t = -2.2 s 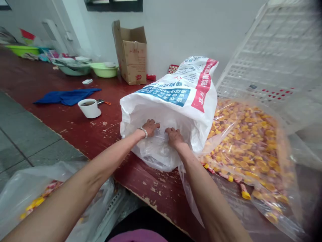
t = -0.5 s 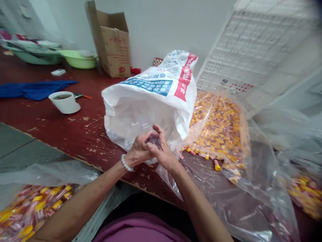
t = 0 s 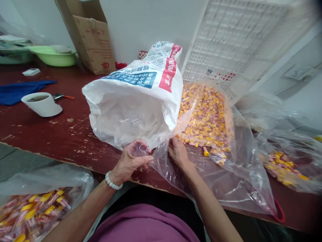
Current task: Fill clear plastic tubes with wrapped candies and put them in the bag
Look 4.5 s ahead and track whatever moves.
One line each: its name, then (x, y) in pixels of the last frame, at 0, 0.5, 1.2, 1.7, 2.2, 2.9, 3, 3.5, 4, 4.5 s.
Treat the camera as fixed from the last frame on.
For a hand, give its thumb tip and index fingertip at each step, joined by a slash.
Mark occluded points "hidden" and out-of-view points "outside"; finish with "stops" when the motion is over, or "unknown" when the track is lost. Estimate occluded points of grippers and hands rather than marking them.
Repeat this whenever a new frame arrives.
bunch of clear plastic tubes: (140, 149) (153, 164) (164, 171) (165, 167) (172, 173) (168, 172) (168, 172) (166, 169) (169, 171) (165, 175)
pink wrapped candy with yellow cap: hidden (178, 152) (166, 164) (169, 165) hidden hidden hidden hidden hidden hidden
left hand: (152, 157)/(145, 148) (168, 175)/(160, 166) (175, 175)/(167, 170) (176, 174)/(167, 166) (179, 182)/(174, 172) (180, 185)/(177, 178) (179, 180)/(174, 175) (178, 179)/(171, 171) (179, 182)/(174, 173) (176, 188)/(176, 180)
right hand: (169, 145)/(169, 142) (179, 154)/(180, 152) (161, 182)/(165, 167) (204, 152)/(205, 149) (184, 168)/(178, 162) (165, 191)/(166, 167) (165, 189)/(167, 162) (189, 147)/(190, 148) (173, 180)/(175, 159) (160, 195)/(163, 172)

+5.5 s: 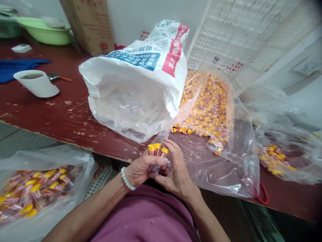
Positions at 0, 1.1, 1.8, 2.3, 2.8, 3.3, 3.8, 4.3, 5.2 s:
bunch of clear plastic tubes: hidden hidden hidden (129, 110) (133, 112) (129, 109) (126, 131) (125, 137) (142, 143)
right hand: (156, 171)/(162, 145) (150, 153)/(148, 146) (135, 119)/(135, 115) (133, 113)/(134, 108) (132, 115)/(132, 110) (130, 110)/(131, 105) (130, 137)/(129, 116) (176, 136)/(174, 132) (177, 134)/(178, 132)

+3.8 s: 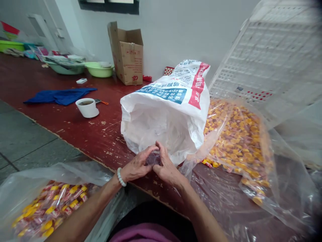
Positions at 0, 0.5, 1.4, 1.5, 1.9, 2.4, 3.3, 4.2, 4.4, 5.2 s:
bunch of clear plastic tubes: (153, 159) (152, 166) (170, 177) (172, 180) (178, 190) (187, 199) (194, 201) (186, 192) (185, 190) (189, 196)
pink wrapped candy with yellow cap: hidden hidden (210, 167) (210, 172) (190, 187) (188, 191) hidden hidden hidden hidden
left hand: (157, 163)/(162, 150) (164, 173)/(160, 154) (185, 190)/(176, 178) (187, 194)/(178, 182) (195, 208)/(186, 194) (198, 202)/(189, 192) (205, 216)/(198, 204) (198, 207)/(190, 193) (198, 208)/(191, 191) (202, 215)/(197, 197)
right hand: (156, 166)/(157, 142) (205, 172)/(202, 166) (207, 170)/(208, 167) (208, 174)/(210, 172) (196, 189)/(194, 187) (179, 212)/(186, 188) (215, 192)/(207, 187) (199, 166)/(195, 162) (200, 168)/(198, 167) (205, 210)/(194, 197)

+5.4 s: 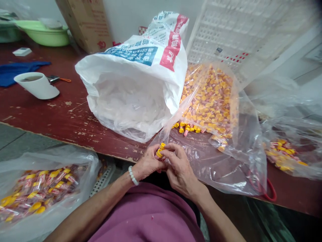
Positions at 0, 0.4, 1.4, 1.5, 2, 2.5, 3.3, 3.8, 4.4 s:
bunch of clear plastic tubes: (160, 153) (160, 160) (155, 160) (155, 161) (154, 160) (145, 158) (88, 167) hidden hidden
left hand: (170, 165)/(169, 153) (171, 167)/(171, 160) (167, 165)/(166, 158) (167, 166)/(166, 158) (164, 161)/(164, 158) (154, 160)/(155, 154) (98, 165)/(100, 160) unknown
right hand: (169, 166)/(160, 153) (157, 175)/(162, 145) (155, 172)/(156, 145) (155, 174)/(153, 149) (155, 173)/(153, 148) (143, 169)/(149, 140) (116, 179)/(120, 144) (129, 165)/(123, 155) (141, 107)/(135, 104)

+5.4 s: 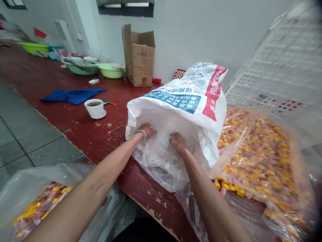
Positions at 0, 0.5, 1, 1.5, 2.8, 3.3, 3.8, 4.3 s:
bunch of clear plastic tubes: hidden (170, 138) (156, 147) (159, 154) (163, 167) (159, 176) (149, 190) (162, 183)
left hand: (156, 132)/(153, 130) (150, 134)/(149, 128) (155, 149)/(155, 140) (160, 164)/(161, 141) (166, 177)/(166, 167) (163, 180)/(165, 177) (156, 179)/(161, 176) (171, 192)/(169, 176)
right hand: (172, 140)/(171, 135) (165, 138)/(165, 136) (154, 147)/(155, 143) (150, 161)/(155, 149) (154, 174)/(161, 156) (159, 170)/(164, 160) (141, 225)/(148, 177) (169, 203)/(171, 181)

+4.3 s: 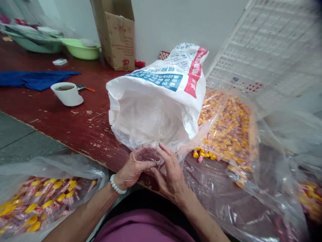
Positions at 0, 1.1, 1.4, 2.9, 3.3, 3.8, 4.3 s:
bunch of clear plastic tubes: (148, 157) (171, 169) (172, 169) (175, 169) (187, 186) (188, 190) (189, 190)
pink wrapped candy with yellow cap: hidden hidden hidden hidden (204, 171) (191, 182) (191, 185)
left hand: (157, 162)/(155, 151) (184, 186)/(175, 165) (184, 186)/(176, 165) (187, 185)/(178, 165) (199, 214)/(193, 183) (199, 214)/(197, 191) (201, 209)/(199, 191)
right hand: (155, 170)/(156, 152) (205, 157)/(204, 153) (204, 159)/(204, 157) (203, 157)/(199, 152) (211, 173)/(209, 166) (201, 201)/(193, 177) (182, 203)/(192, 179)

